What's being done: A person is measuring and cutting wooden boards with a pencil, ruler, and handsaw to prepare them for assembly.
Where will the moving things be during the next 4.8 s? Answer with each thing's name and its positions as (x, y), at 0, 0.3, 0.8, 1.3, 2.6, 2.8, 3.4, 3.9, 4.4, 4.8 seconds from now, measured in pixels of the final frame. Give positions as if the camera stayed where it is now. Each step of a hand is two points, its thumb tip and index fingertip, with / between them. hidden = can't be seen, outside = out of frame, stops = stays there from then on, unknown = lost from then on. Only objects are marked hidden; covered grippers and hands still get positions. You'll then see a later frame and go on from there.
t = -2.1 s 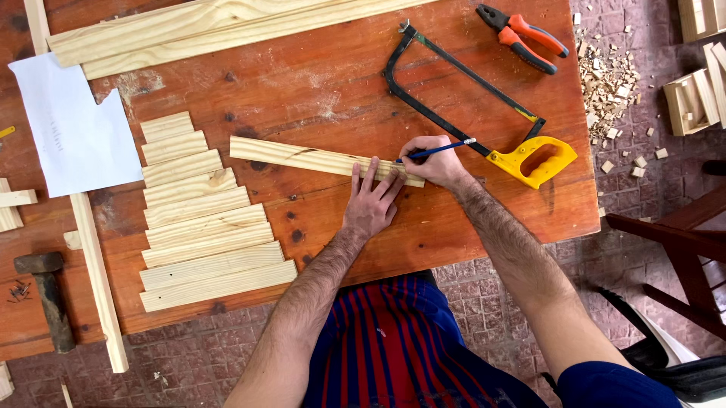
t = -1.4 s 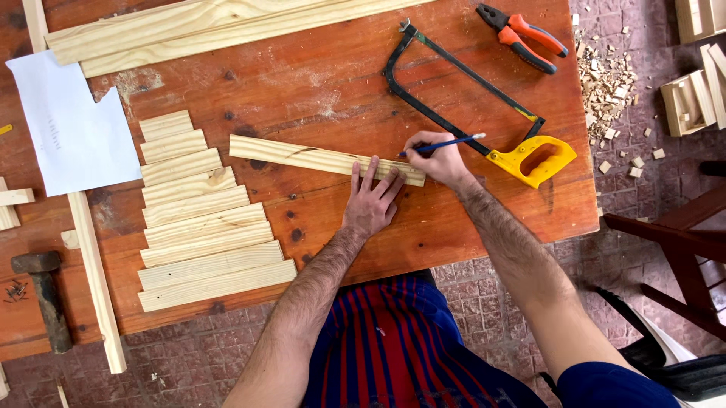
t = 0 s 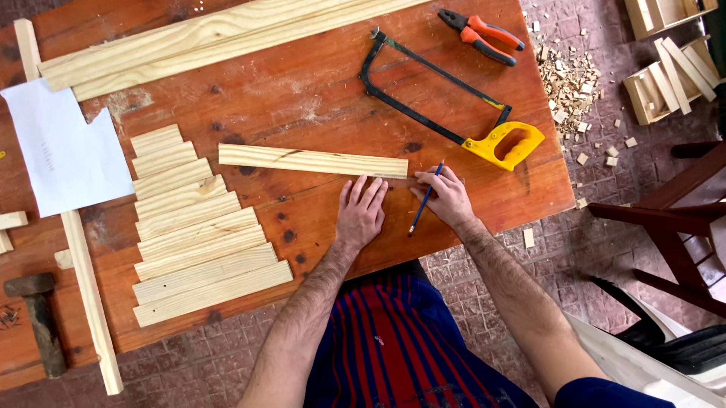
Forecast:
blue pencil: (427, 197) (426, 199) (425, 199) (433, 196) (410, 161) (411, 162) (410, 163) (425, 166) (424, 192) (394, 175)
clear plastic ruler: (400, 182) (401, 182) (402, 182) (404, 183) (441, 183) (441, 183) (441, 183) (409, 181) (398, 184) (367, 161)
left hand: (378, 205)/(388, 182) (379, 205)/(389, 180) (379, 206)/(389, 180) (387, 205)/(390, 177) (392, 205)/(390, 178) (392, 205)/(389, 178) (392, 205)/(389, 178) (390, 206)/(390, 175) (385, 206)/(385, 178) (374, 188)/(361, 159)
right hand: (414, 187)/(419, 180) (413, 184)/(419, 181) (412, 185)/(417, 182) (415, 182)/(416, 175) (381, 168)/(383, 162) (381, 169)/(383, 163) (380, 169)/(382, 163) (406, 147)/(399, 148) (409, 189)/(413, 179) (377, 170)/(383, 160)

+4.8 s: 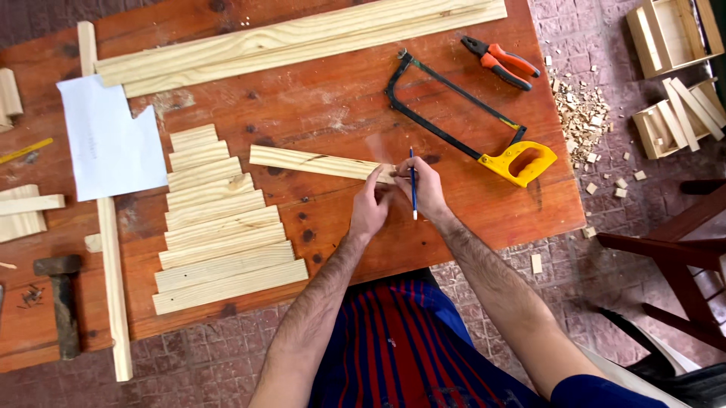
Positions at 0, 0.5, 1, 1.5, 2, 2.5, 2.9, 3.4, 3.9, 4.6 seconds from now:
blue pencil: (413, 184) (419, 196) (423, 194) (426, 186) (426, 184) (428, 183) (438, 178) (422, 187) (413, 194) (415, 196)
left hand: (392, 194)/(383, 167) (395, 194)/(389, 169) (393, 189)/(395, 158) (394, 184)/(394, 153) stops
right hand: (397, 178)/(403, 168) (399, 194)/(410, 181) (409, 184)/(412, 179) (416, 178)/(416, 173) (418, 177)/(418, 172) (418, 177)/(418, 171) (426, 165)/(416, 158) (410, 176)/(411, 170) (406, 180)/(406, 176) (407, 183)/(407, 178)

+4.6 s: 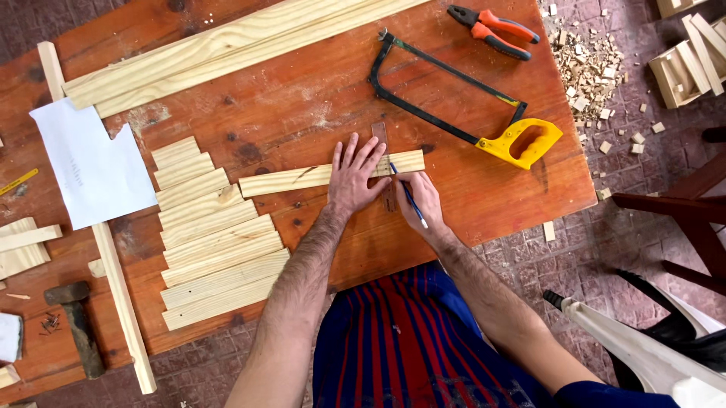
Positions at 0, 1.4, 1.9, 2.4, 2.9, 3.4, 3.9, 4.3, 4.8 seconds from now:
pine slat with a dark streak: (329, 175) (337, 178) (354, 190) (349, 198) (307, 235) (255, 290) (244, 302) stops
blue pencil: (408, 195) (423, 176) (436, 192) (423, 197) (386, 223) (328, 261) (320, 278) stops
clear plastic ruler: (385, 167) (338, 146) stops
left hand: (392, 180)/(385, 144) (338, 190)/(320, 162) (373, 200)/(369, 177) (363, 215)/(355, 187) (359, 244)/(362, 218) (296, 289)/(281, 268) (288, 293)/(276, 278) (289, 293)/(279, 279) (284, 289)/(275, 274)
right hand: (399, 182)/(398, 177) (406, 183)/(408, 170) (426, 206)/(422, 188) (412, 221)/(411, 190) (381, 241)/(372, 215) (323, 281)/(315, 258) (315, 297)/(305, 275) (319, 291)/(310, 274) (313, 288)/(305, 271)

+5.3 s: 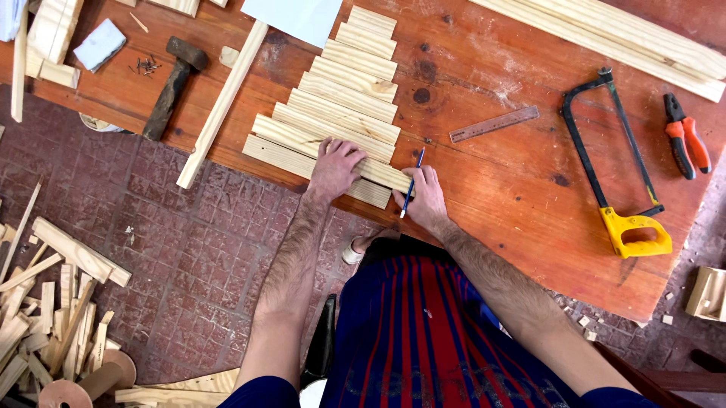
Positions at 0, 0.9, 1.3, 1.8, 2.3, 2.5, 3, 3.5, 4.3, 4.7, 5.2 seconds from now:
pine slat with a dark streak: (334, 155) (333, 154) (336, 153) (342, 153) (455, 161) (489, 176) (506, 188) (520, 191) (572, 232) (635, 233) (669, 239)
blue pencil: (413, 182) (412, 181) (413, 182) (424, 182) (527, 202) (551, 218) (566, 186) (535, 152) stops
yellow-handled hacksaw: (614, 163) (614, 163) (614, 163) (614, 163) (614, 163) (614, 163) (614, 163) (620, 164) (653, 176) outside outside
left hand: (359, 177)/(364, 156) (360, 176)/(364, 157) (361, 176)/(364, 158) (375, 176)/(377, 155) (482, 188)/(495, 168) (508, 203)/(526, 185) (540, 210)/(551, 187) (548, 217)/(553, 193) (621, 253)/(617, 229) (682, 259)/(688, 238) (712, 266)/outside
right hand: (395, 192)/(404, 172) (394, 192)/(403, 171) (395, 193)/(404, 171) (408, 188)/(419, 166) (513, 208)/(533, 186) (545, 227)/(566, 202) (577, 185)/(583, 180) (624, 206)/(634, 196) outside outside outside

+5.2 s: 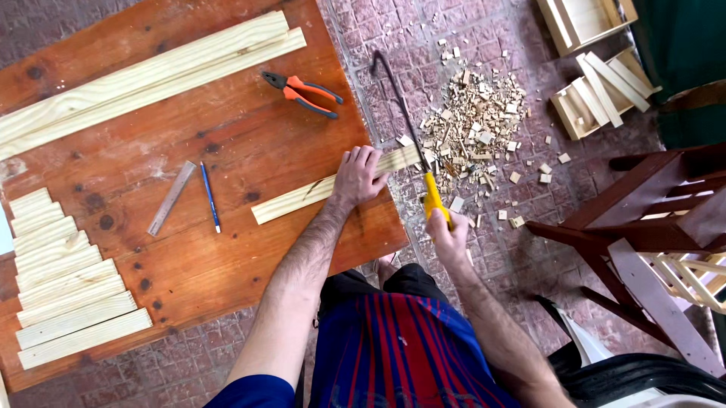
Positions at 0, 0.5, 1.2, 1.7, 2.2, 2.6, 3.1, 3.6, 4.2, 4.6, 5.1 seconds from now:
yellow-handled hacksaw: (410, 136) (391, 143) (389, 143) (385, 130) (385, 129) (396, 158) (382, 128) (392, 144) (393, 153) (383, 125) (389, 140)
right hand: (434, 209)/(428, 232) (422, 215)/(418, 236) (415, 213)/(412, 235) (410, 204)/(407, 225) (412, 208)/(410, 229) (425, 231)/(424, 252) (407, 202)/(407, 223) (420, 219)/(419, 242) (419, 226)/(419, 250) (407, 197)/(407, 220) (417, 213)/(415, 237)

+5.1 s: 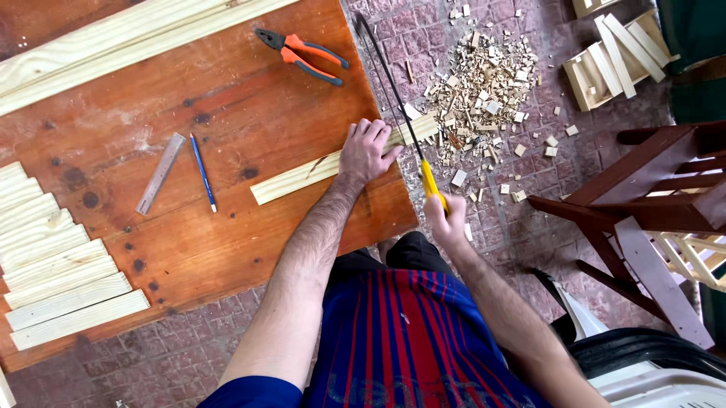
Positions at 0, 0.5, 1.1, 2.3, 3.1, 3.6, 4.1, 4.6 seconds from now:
yellow-handled hacksaw: (400, 111) (411, 131) (411, 129) (402, 113) (411, 115) (400, 79) (402, 92) (402, 101)
right hand: (432, 195)/(429, 221) (442, 212)/(437, 236) (441, 212)/(436, 235) (431, 200)/(429, 222) (438, 205)/(436, 228) (429, 166)/(424, 196) (429, 172)/(427, 202) (432, 178)/(430, 208)

